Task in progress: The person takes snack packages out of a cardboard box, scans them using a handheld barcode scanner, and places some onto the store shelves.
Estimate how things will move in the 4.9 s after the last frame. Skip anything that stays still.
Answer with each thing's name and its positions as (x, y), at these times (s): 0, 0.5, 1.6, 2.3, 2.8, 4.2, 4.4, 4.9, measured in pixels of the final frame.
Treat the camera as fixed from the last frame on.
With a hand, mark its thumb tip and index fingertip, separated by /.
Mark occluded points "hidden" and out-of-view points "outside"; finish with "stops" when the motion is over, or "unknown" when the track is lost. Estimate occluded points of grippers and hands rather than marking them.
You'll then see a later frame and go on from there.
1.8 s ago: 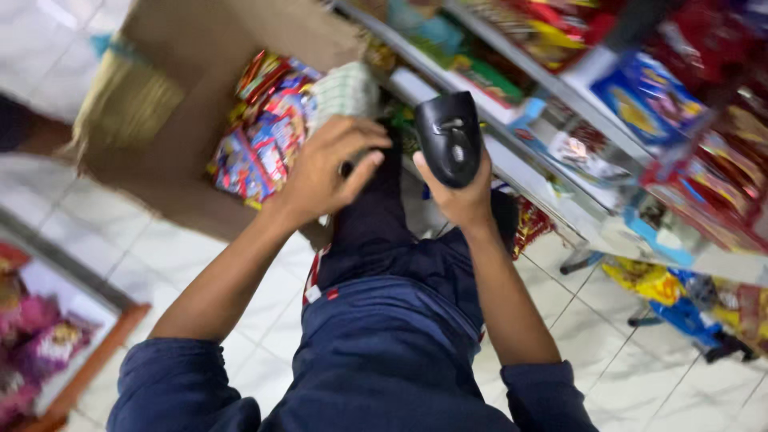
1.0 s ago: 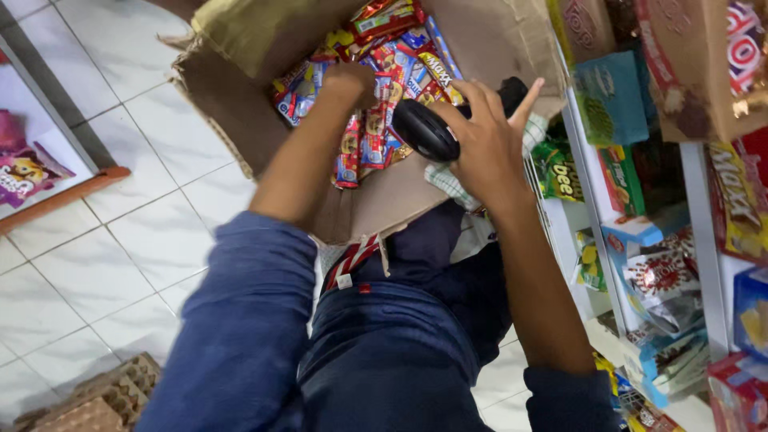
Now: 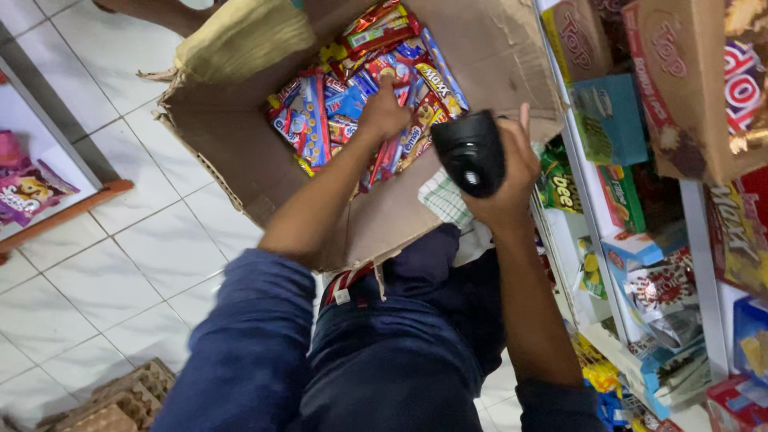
black handheld barcode scanner: (469, 152) (531, 191) (599, 406) outside outside outside outside outside
white and green checked cloth: (446, 196) (486, 179) (605, 430) outside outside outside outside outside
red and blue Tango Emoji snack pack: hidden (433, 161) (718, 414) (639, 417) (631, 409) (575, 382) (574, 388) (585, 385)
red and blue Tango Emoji snack pack: hidden (389, 189) (647, 389) (630, 393) (619, 389) (549, 376) (554, 380) (639, 368)
left hand: (408, 115)/(395, 84) (433, 146)/(443, 129) (670, 412)/(686, 401) (640, 411)/(657, 402) (626, 404)/(639, 386) (615, 364)/(607, 373) (597, 380)/(601, 386) (615, 376)/(614, 377)
right hand: (456, 157)/(479, 128) (489, 195)/(546, 191) (577, 388)/(601, 396) (599, 420)/(627, 422) (602, 402)/(630, 408) (594, 418)/(609, 428) outside (590, 420)/(597, 418)

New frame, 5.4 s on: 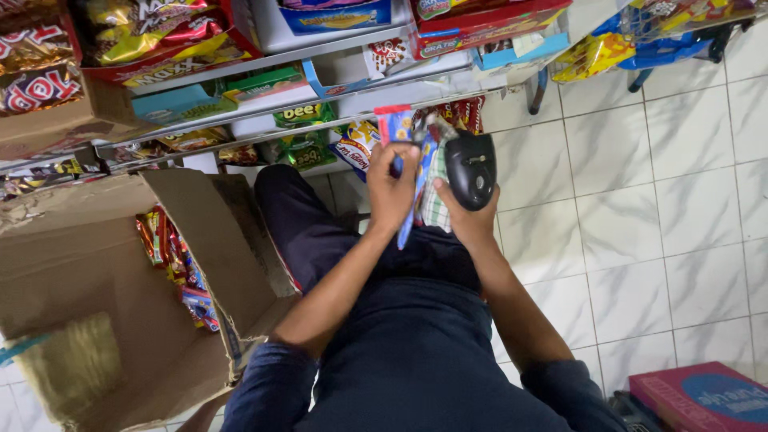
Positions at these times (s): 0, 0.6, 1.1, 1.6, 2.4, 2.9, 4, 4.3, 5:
black handheld barcode scanner: (470, 170) (454, 198) (509, 161) (457, 161) (468, 170) (493, 163) (495, 185) (484, 195) (488, 188)
white and green checked cloth: (434, 186) (430, 206) (452, 172) (422, 178) hidden hidden (441, 205) (438, 205) (437, 212)
red and blue Tango Emoji snack pack: (416, 186) (405, 176) (351, 166) (399, 176) (428, 180) (443, 189) (399, 169) (401, 167) (404, 164)
red and blue Tango Emoji snack pack: (394, 130) (383, 136) (379, 197) (391, 213) (412, 241) (408, 244) (421, 202) (420, 203) (436, 177)
left hand: (414, 151)/(412, 151) (400, 161)/(405, 164) (323, 149)/(346, 143) (375, 153)/(403, 150) (430, 177)/(439, 166) (445, 194)/(451, 183) (428, 173)/(428, 171) (428, 173)/(428, 172) (430, 166)/(427, 158)
right hand: (436, 185)/(451, 179) (435, 209)/(452, 189) (470, 173)/(493, 155) (428, 176)/(440, 157) (434, 181)/(446, 166) (454, 179)/(465, 171) (467, 199)/(472, 198) (460, 211)/(467, 208) (460, 216)/(472, 193)

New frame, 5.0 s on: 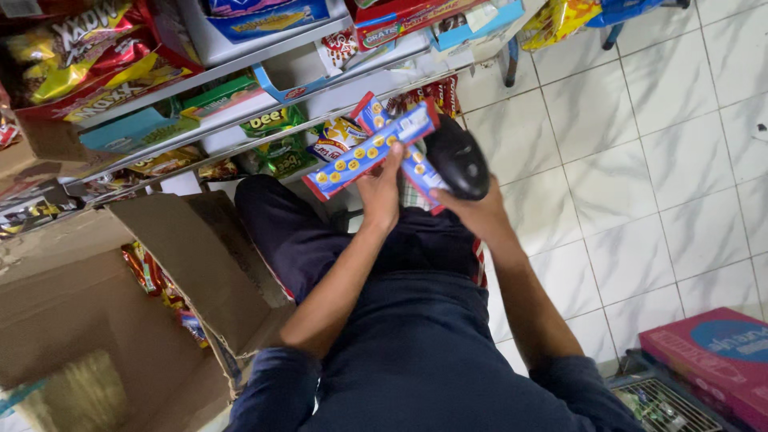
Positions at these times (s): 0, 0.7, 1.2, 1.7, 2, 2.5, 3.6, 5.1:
black handheld barcode scanner: (458, 162) (477, 178) (496, 161) (507, 133) (571, 101) (404, 83) (447, 11) outside
white and green checked cloth: (412, 194) (413, 185) (416, 188) (391, 189) (351, 183) (259, 135) (251, 55) (96, 103)
red and blue Tango Emoji snack pack: (371, 150) (368, 159) (373, 157) (343, 153) (275, 143) (169, 32) outside hidden
red and blue Tango Emoji snack pack: (406, 158) (413, 146) (418, 149) (417, 139) (422, 73) outside outside outside
left hand: (397, 149)/(393, 140) (391, 156)/(385, 148) (397, 156)/(392, 146) (371, 157)/(370, 144) (315, 149)/(303, 115) (227, 50)/(234, 35) (258, 2)/outside outside
right hand: (434, 195)/(444, 170) (453, 197)/(458, 196) (464, 177)/(468, 168) (464, 151)/(480, 132) (499, 103)/(518, 82) outside/(378, 1) (350, 39)/outside outside

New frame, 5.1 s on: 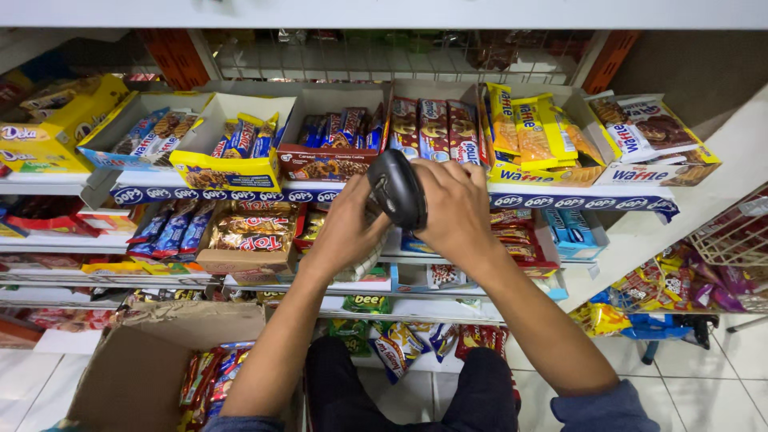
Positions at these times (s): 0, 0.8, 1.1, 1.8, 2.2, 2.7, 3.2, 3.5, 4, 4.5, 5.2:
black handheld barcode scanner: (397, 190) (280, 306) (198, 367) (161, 402) (157, 406) (159, 401) (163, 381) (228, 303) (294, 314) (240, 337) (293, 348)
white and green checked cloth: (366, 258) (219, 334) (159, 406) (154, 422) (154, 427) (153, 423) (144, 408) (177, 352) (257, 339) (213, 359) (218, 358)
red and blue Tango Emoji snack pack: hidden hidden hidden outside outside outside outside (106, 394) (147, 383) (120, 394) (184, 373)
red and blue Tango Emoji snack pack: hidden hidden hidden hidden hidden hidden hidden (148, 399) (193, 416) (177, 420) (235, 403)
left hand: (394, 215)/(385, 183) (230, 341)/(232, 325) outside outside outside outside outside (165, 410)/(157, 401) (209, 387)/(211, 383) (180, 390)/(185, 382) (237, 374)/(241, 369)
right hand: (404, 210)/(406, 171) (263, 334)/(262, 308) (187, 398)/(193, 379) (171, 404)/(157, 394) (174, 403)/(156, 396) (175, 400)/(161, 393) (173, 392)/(161, 376) (208, 339)/(210, 306) (277, 343)/(286, 316) (236, 357)/(240, 331) (277, 387)/(280, 351)

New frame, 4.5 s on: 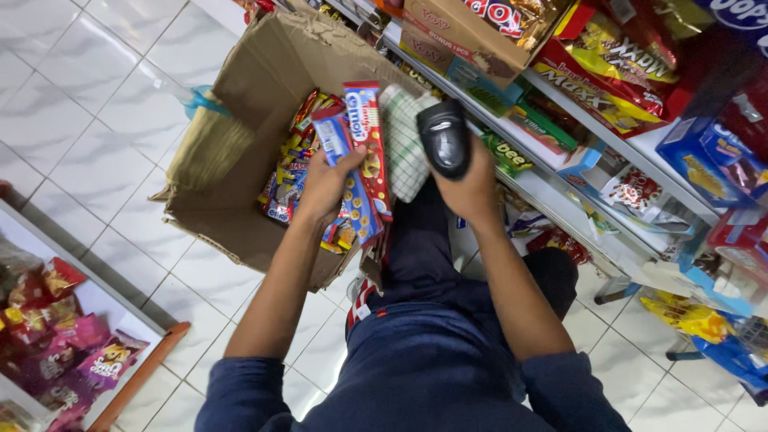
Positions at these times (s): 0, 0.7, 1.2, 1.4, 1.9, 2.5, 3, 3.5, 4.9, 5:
black handheld barcode scanner: (444, 139) (494, 197) (539, 229) (556, 233) (582, 214) (584, 200) (544, 220) (571, 217) (539, 232) (539, 232)
red and blue Tango Emoji snack pack: (368, 146) (443, 178) (508, 208) (521, 217) (519, 172) (499, 193) (473, 174) (487, 181) (542, 194) (546, 194)
red and blue Tango Emoji snack pack: (347, 174) (411, 205) (457, 196) (461, 205) (464, 207) (476, 228) (462, 209) (468, 217) (470, 180) (472, 179)
left hand: (363, 149)/(365, 141) (430, 181)/(429, 175) (484, 191)/(487, 183) (490, 199)/(492, 186) (480, 187)/(470, 170) (493, 194)/(502, 186) (475, 175)/(476, 152) (491, 187)/(492, 179) (501, 210)/(500, 184) (501, 210)/(500, 184)
right hand: (428, 158)/(447, 132) (456, 220)/(475, 187) (503, 235)/(514, 219) (520, 241)/(534, 226) (538, 220)/(556, 205) (544, 212)/(556, 194) (514, 236)/(521, 221) (535, 221)/(549, 205) (513, 252)/(532, 221) (513, 254)/(537, 219)

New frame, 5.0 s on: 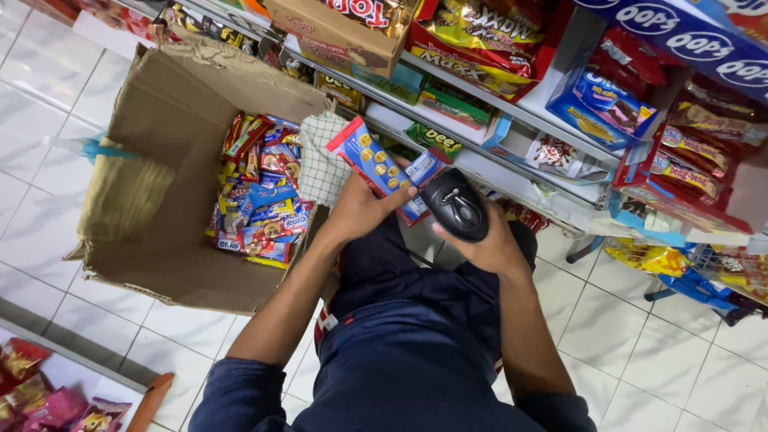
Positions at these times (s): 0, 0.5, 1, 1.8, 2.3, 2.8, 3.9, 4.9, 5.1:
black handheld barcode scanner: (455, 204) (507, 185) (565, 188) (644, 230) outside outside outside outside outside
red and blue Tango Emoji snack pack: (424, 167) (459, 193) (511, 147) (628, 152) outside outside outside stops
red and blue Tango Emoji snack pack: (379, 169) (399, 186) (426, 215) (529, 128) (656, 112) (715, 86) outside outside outside
left hand: (413, 191)/(407, 167) (438, 211)/(440, 183) (465, 191)/(480, 179) (580, 174)/(573, 156) (689, 110)/(673, 62) (749, 74)/outside outside outside outside
right hand: (437, 229)/(452, 192) (504, 200)/(480, 194) (525, 209)/(543, 178) (578, 233)/(609, 214) outside outside outside outside outside

